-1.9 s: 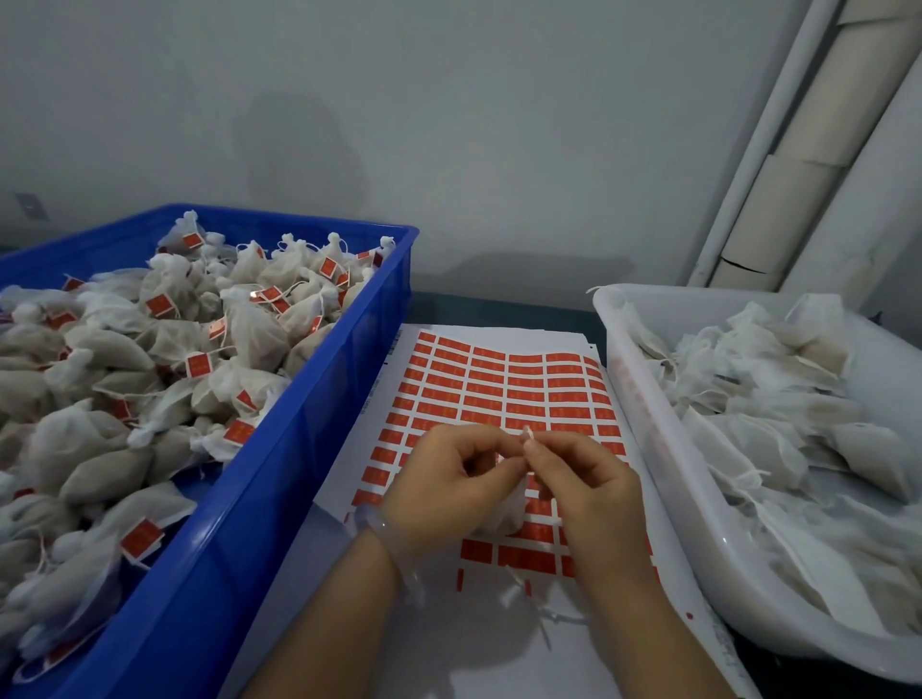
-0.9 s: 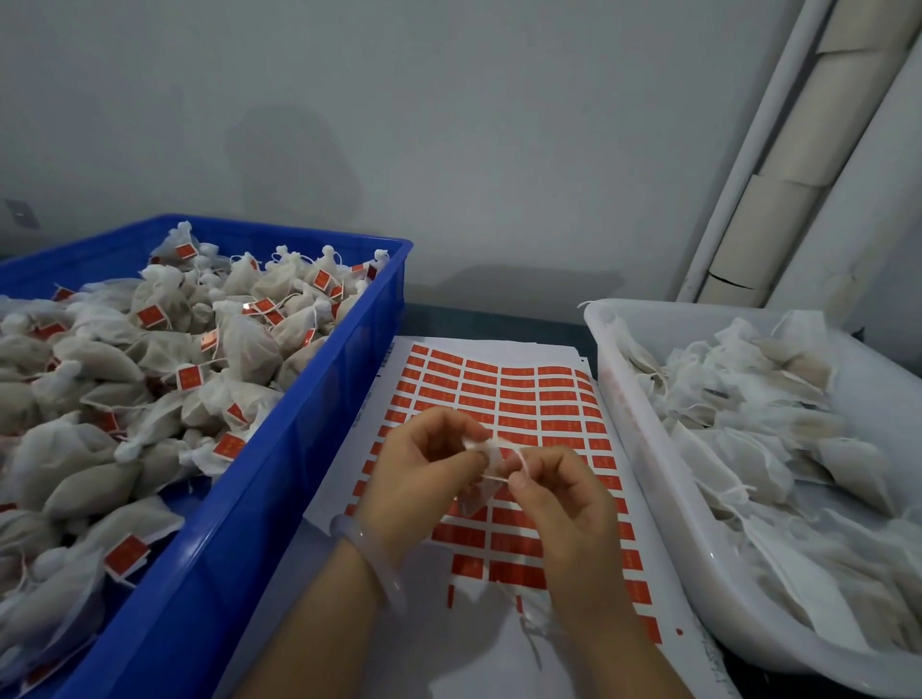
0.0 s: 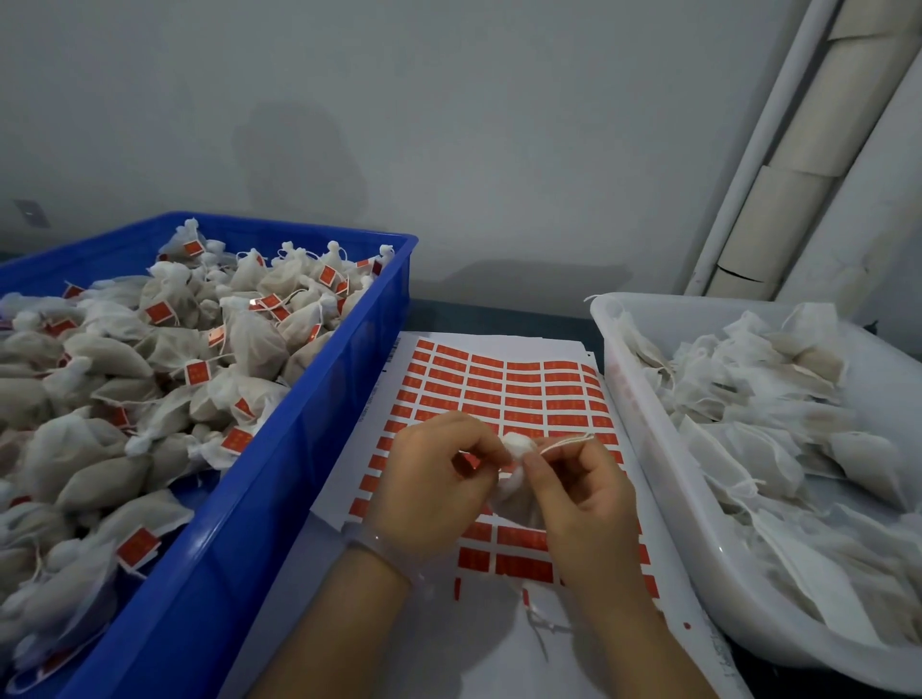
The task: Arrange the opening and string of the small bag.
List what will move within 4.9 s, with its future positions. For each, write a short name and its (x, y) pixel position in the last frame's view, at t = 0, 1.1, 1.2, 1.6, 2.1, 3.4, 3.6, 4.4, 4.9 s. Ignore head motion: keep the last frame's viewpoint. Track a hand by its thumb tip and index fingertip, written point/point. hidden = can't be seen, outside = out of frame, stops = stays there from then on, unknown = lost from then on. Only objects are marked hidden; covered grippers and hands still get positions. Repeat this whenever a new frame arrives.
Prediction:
small white drawstring bag: (516, 490) (519, 528) (520, 523) (511, 512) (503, 516) (506, 511) (501, 512) (489, 498) (504, 504)
left hand: (504, 457)/(521, 460) (528, 459)/(545, 481) (530, 459)/(541, 482) (526, 454)/(539, 471) (527, 451)/(532, 464) (515, 448)/(526, 452) (509, 445)/(516, 435) (497, 444)/(484, 432) (516, 456)/(527, 444)
right hand: (525, 453)/(529, 453) (538, 454)/(527, 450) (535, 455)/(522, 451) (537, 446)/(513, 441) (515, 456)/(492, 459) (514, 467)/(512, 468) (507, 464)/(507, 468) (502, 464)/(506, 448) (529, 450)/(520, 456)

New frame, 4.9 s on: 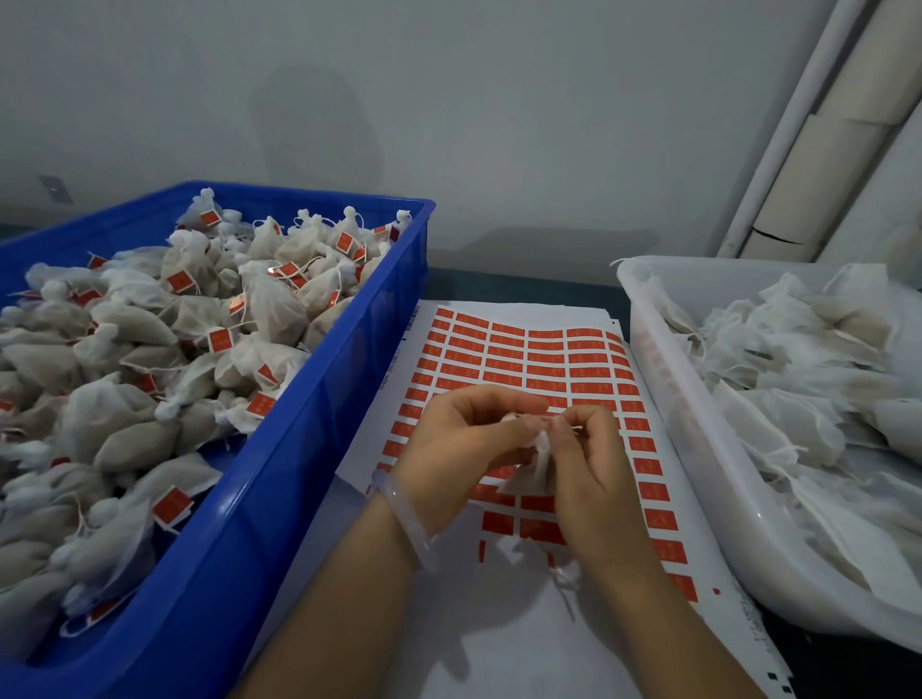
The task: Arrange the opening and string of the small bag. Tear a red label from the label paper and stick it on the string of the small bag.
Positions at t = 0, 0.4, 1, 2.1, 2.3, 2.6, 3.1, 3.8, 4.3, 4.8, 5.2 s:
small white drawstring bag: (530, 468) (549, 495) (552, 488) (512, 488) (524, 502) (527, 493) (519, 477) (509, 484) (510, 482) (448, 410) (465, 430)
left hand: (541, 421)/(553, 408) (539, 463)/(547, 448) (538, 462)/(546, 439) (516, 423)/(527, 444) (536, 433)/(542, 454) (535, 438)/(543, 451) (520, 422)/(532, 436) (521, 419)/(531, 433) (522, 414)/(534, 418) (430, 352)/(448, 357) (465, 363)/(469, 386)
right hand: (556, 414)/(546, 421) (538, 422)/(546, 433) (540, 423)/(545, 434) (575, 401)/(560, 405) (584, 400)/(572, 405) (585, 399)/(569, 405) (596, 393)/(572, 389) (583, 403)/(568, 416) (592, 398)/(580, 410) (501, 480)/(493, 486) (486, 509)/(467, 492)

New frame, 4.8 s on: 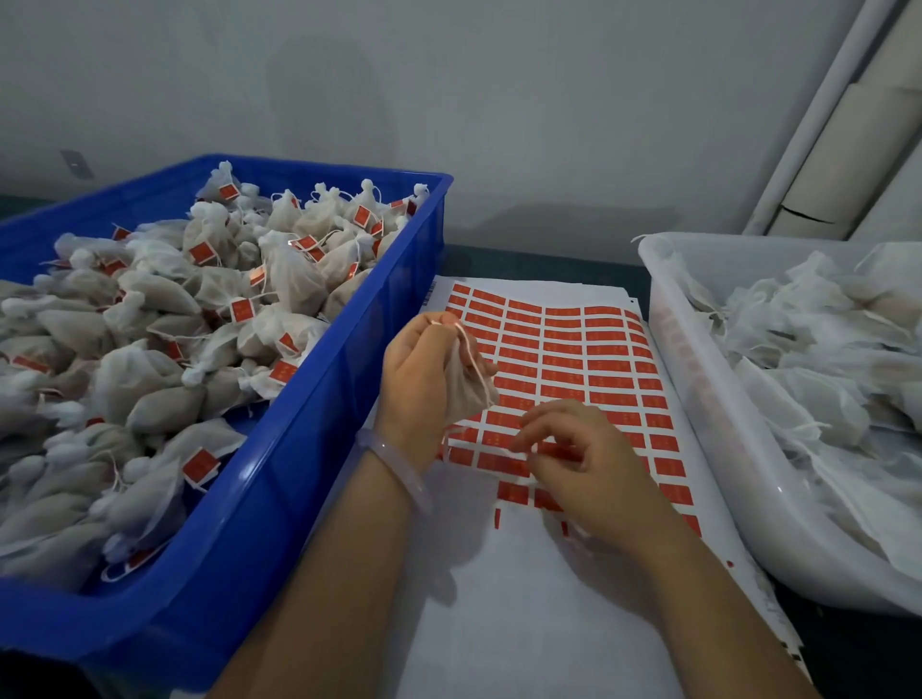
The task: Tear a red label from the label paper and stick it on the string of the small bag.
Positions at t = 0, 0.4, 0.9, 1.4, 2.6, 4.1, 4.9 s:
small white drawstring bag: (465, 380) (482, 401) (481, 410) (484, 417) (485, 423) (467, 407) (469, 426)
red label: (530, 496) (530, 496) (530, 496) (530, 496) (515, 497) (533, 469) (531, 463)
left hand: (448, 323)/(467, 328) (483, 336)/(487, 357) (478, 342)/(496, 362) (485, 344)/(506, 359) (486, 348)/(505, 354) (464, 333)/(468, 346) (521, 415)/(510, 417)
right hand: (517, 451)/(509, 455) (501, 479)/(482, 462) (498, 483)/(498, 495) (503, 486)/(492, 479) (500, 486)/(484, 474) (533, 424)/(535, 437) (547, 414)/(539, 429)

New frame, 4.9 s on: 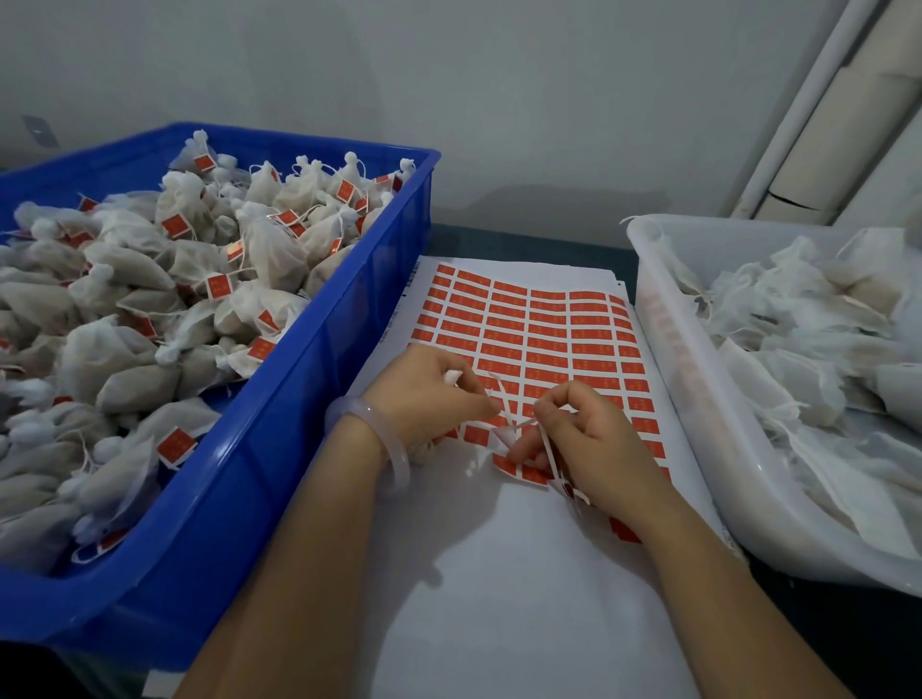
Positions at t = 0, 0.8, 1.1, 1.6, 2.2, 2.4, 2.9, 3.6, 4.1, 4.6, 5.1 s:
small white drawstring bag: (454, 406) (470, 427) (472, 426) (453, 434) (443, 415) (448, 424) (460, 422) (485, 437) (503, 439) (505, 442) (514, 436)
red label: (516, 438) (515, 434) (517, 436) (535, 455) (527, 384) (535, 391) (559, 376) (573, 404) (567, 394) (559, 373) (560, 373)
left hand: (507, 396)/(495, 397) (507, 474)/(509, 436) (515, 457)/(516, 439) (525, 442)/(525, 444) (508, 364)/(511, 367) (519, 376)/(519, 375) (498, 366)/(507, 362) (498, 374)/(509, 367) (511, 366)/(534, 359) (552, 349)/(550, 368) (554, 365)/(557, 364)
right hand: (533, 394)/(525, 409) (539, 387)/(532, 404) (540, 387)/(532, 401) (526, 395)/(525, 407) (538, 385)/(523, 387) (584, 371)/(539, 379) (571, 373)/(561, 374) (582, 370)/(597, 349) (587, 366)/(593, 357) (581, 367)/(588, 338) (589, 370)/(578, 367)

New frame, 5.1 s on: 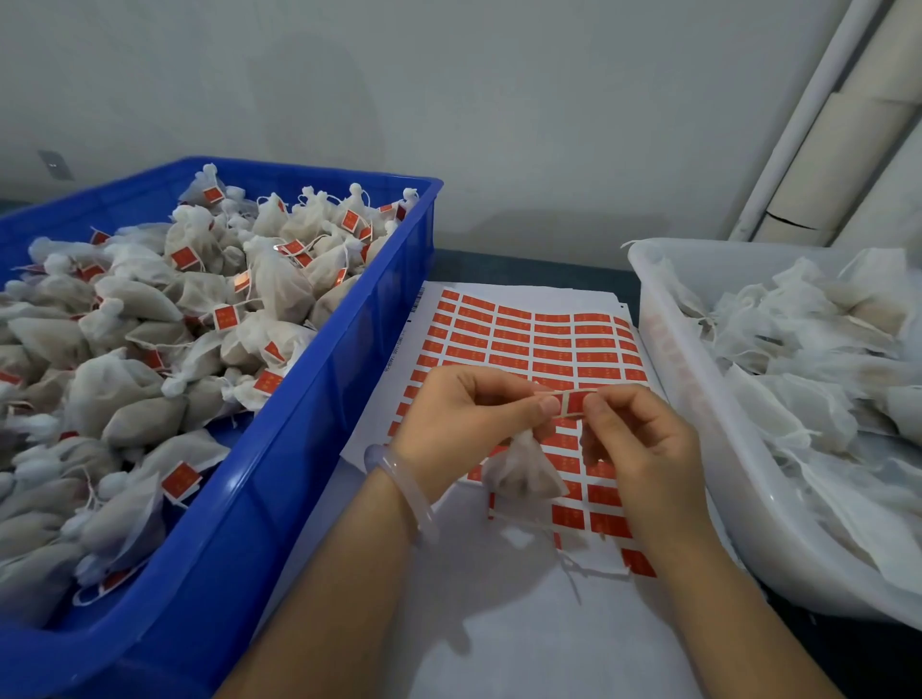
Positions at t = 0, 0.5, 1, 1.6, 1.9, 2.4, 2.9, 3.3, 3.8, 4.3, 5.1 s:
small white drawstring bag: (521, 468) (528, 466) (530, 482) (534, 496) stops
red label: (566, 404) (588, 395) (573, 402) (568, 408) (569, 407) (572, 410) (570, 404) (577, 400) (571, 395) stops
left hand: (560, 396)/(563, 395) (549, 390)/(559, 388) (566, 417)/(578, 370) (584, 447)/(600, 375) (586, 446)/(601, 373) (585, 450)/(608, 378) (565, 397)/(559, 372) (577, 387)/(581, 378) (569, 388)/(578, 372) (569, 391)/(575, 381) (573, 396)/(582, 388)

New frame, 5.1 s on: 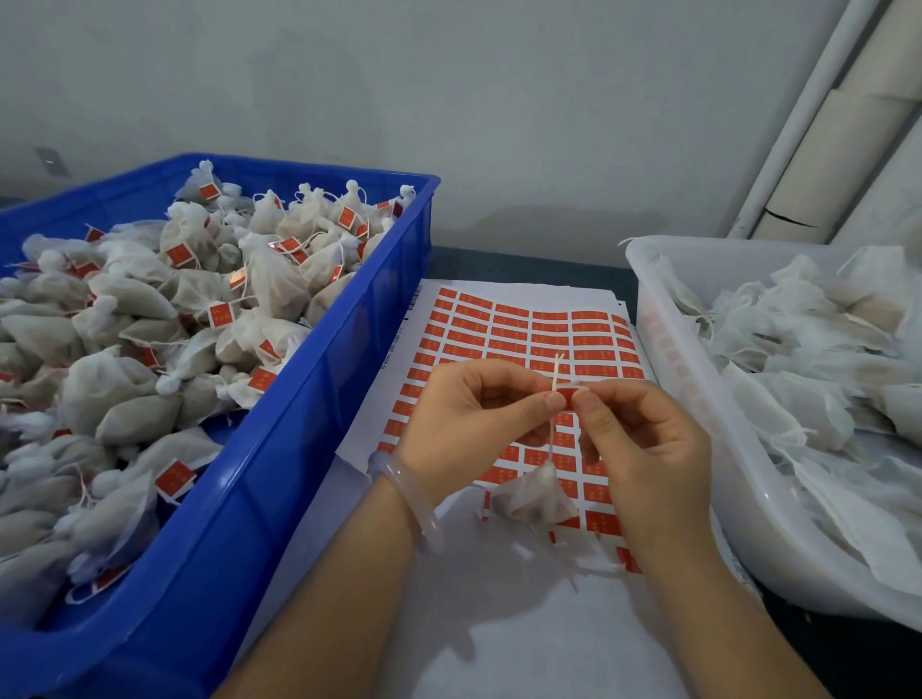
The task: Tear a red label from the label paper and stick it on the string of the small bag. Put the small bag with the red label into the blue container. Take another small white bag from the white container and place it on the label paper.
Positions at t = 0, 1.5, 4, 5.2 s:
small white drawstring bag: (533, 496) (537, 497) (322, 269) (322, 269)
red label: (565, 396) (560, 394) (336, 250) (336, 250)
left hand: (568, 394)/(577, 386) (562, 392)/(564, 387) (465, 326)/(476, 335) (490, 342)/(489, 339)
right hand: (591, 397)/(586, 385) (577, 401)/(576, 392) (404, 226)/(401, 211) (779, 272)/(765, 271)

